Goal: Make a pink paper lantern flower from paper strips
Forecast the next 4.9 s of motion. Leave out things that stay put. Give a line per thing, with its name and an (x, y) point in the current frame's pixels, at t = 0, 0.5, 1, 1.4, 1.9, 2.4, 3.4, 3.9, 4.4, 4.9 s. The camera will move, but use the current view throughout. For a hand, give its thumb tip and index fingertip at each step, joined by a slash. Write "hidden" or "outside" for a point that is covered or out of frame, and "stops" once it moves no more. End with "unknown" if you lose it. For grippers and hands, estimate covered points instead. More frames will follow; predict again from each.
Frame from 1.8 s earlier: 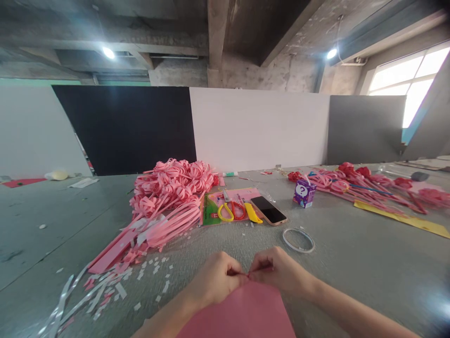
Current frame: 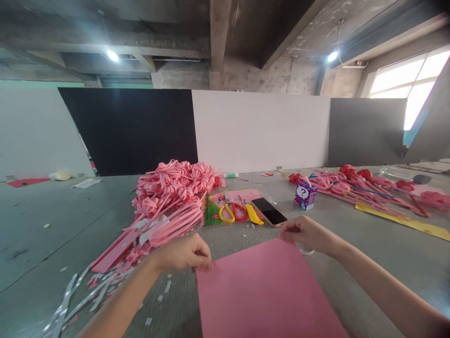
pink paper sheet: (262, 293) (250, 295) (252, 300) (263, 304) (258, 289) (257, 289) (251, 306) (252, 306) (251, 304) (250, 303)
left hand: (214, 267)/(203, 275) (213, 249)/(200, 254) (229, 275)/(234, 270) (267, 337)/(264, 290) (257, 315)/(266, 293) (259, 312)/(264, 293) (249, 264)/(245, 266) (232, 267)/(228, 267) (214, 269)/(210, 273) (225, 251)/(222, 256)
right hand: (280, 236)/(283, 245) (284, 249)/(284, 256) (285, 254)/(285, 261) (286, 250)/(287, 256) (269, 237)/(275, 248) (271, 256)/(263, 250) (262, 269)/(257, 271) stops

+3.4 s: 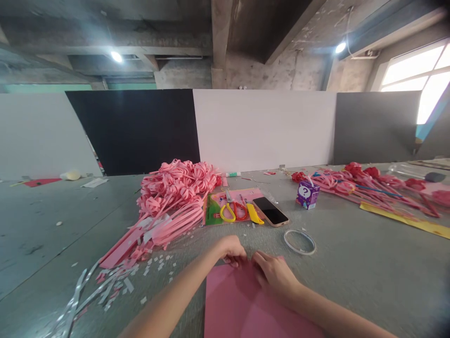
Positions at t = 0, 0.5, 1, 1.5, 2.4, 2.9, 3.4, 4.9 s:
pink paper sheet: (250, 304) (251, 304) (250, 302) (249, 301) (261, 303) (262, 304) (261, 303) (256, 302)
left hand: (249, 263)/(245, 265) (232, 265)/(229, 266) (215, 267)/(211, 271) (225, 250)/(223, 255) (246, 270)/(253, 272) (246, 269)/(255, 269) (246, 268)/(256, 268) (218, 264)/(210, 268)
right hand: (261, 269)/(256, 270) (260, 266)/(257, 272) (260, 266)/(256, 271) (260, 267)/(256, 272) (265, 257)/(263, 250) (268, 249)/(269, 247) (274, 249)/(274, 248) (265, 269)/(261, 269)

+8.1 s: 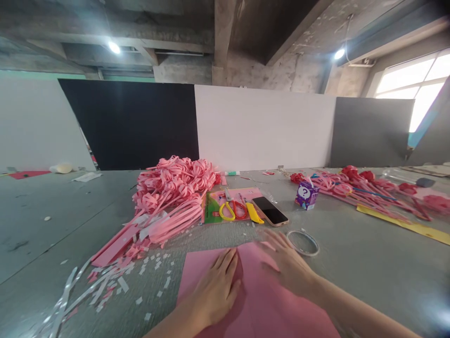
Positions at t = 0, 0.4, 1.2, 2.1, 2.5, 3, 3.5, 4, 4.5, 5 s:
left hand: (240, 281)/(240, 255) (240, 279)/(240, 254) (241, 283)/(239, 257) (239, 290)/(243, 259) (240, 288)/(241, 258) (240, 287)/(240, 260) (242, 286)/(236, 258) (245, 288)/(233, 260) (241, 282)/(236, 257) (240, 285)/(234, 257)
right hand: (267, 260)/(256, 240) (255, 277)/(247, 250) (254, 280)/(247, 254) (272, 280)/(270, 259) (281, 245)/(280, 238) (287, 262)/(281, 248) (286, 260)/(283, 247) (290, 263)/(284, 245) (287, 250)/(285, 232) (268, 289)/(257, 261)

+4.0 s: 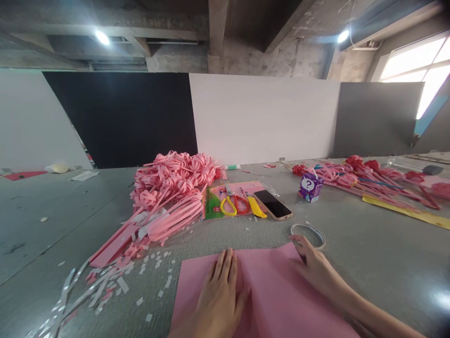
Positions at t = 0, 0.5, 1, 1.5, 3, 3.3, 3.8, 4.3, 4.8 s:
pink paper sheet: (255, 295) (254, 291) (253, 292) (253, 292) (254, 292) (254, 288) stops
right hand: (295, 258)/(288, 239) (292, 245)/(289, 226) (273, 286)/(260, 257) (274, 288)/(260, 258) (271, 294)/(260, 263) (273, 287)/(262, 256) (270, 297)/(259, 263) (273, 294)/(261, 259) (271, 307)/(259, 267)

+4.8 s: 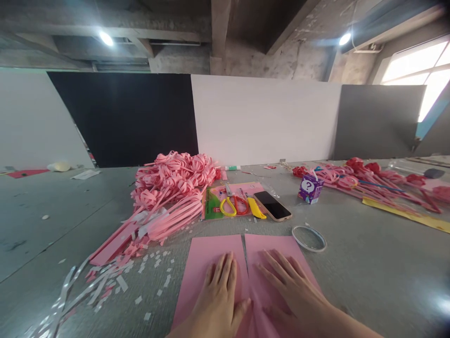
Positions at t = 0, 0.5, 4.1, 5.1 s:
pink paper sheet: (255, 286) (283, 285) (267, 270) (267, 270)
pink paper half sheet: hidden (211, 284) (175, 255) (216, 209)
red and yellow scissors: (233, 204) (233, 204) hidden (246, 172)
left hand: (249, 299)/(236, 261) (244, 294)/(234, 261) (170, 231)/(175, 222) (206, 201)/(204, 201)

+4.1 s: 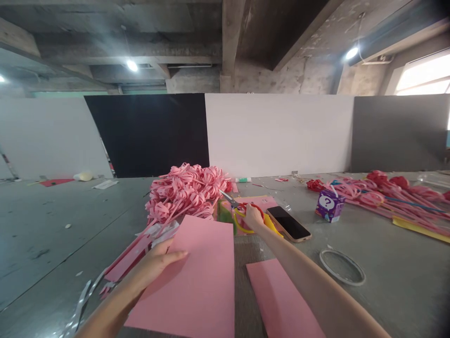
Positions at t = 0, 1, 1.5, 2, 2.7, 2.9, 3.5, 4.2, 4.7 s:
pink paper sheet: (285, 300) (285, 300) (285, 300) (285, 300) (297, 315) (284, 307) (262, 328) (266, 308) (268, 311)
pink paper half sheet: (193, 277) (232, 226) (244, 216) (250, 214) stops
red and yellow scissors: hidden (260, 186) (249, 207) (250, 213) (251, 222) stops
left hand: (186, 248)/(191, 238) (221, 216)/(218, 215) (245, 237)/(241, 231) (240, 244)/(238, 236) (256, 287)/(255, 258) (242, 275)/(239, 251) (262, 270)/(277, 252) outside/(278, 324) outside

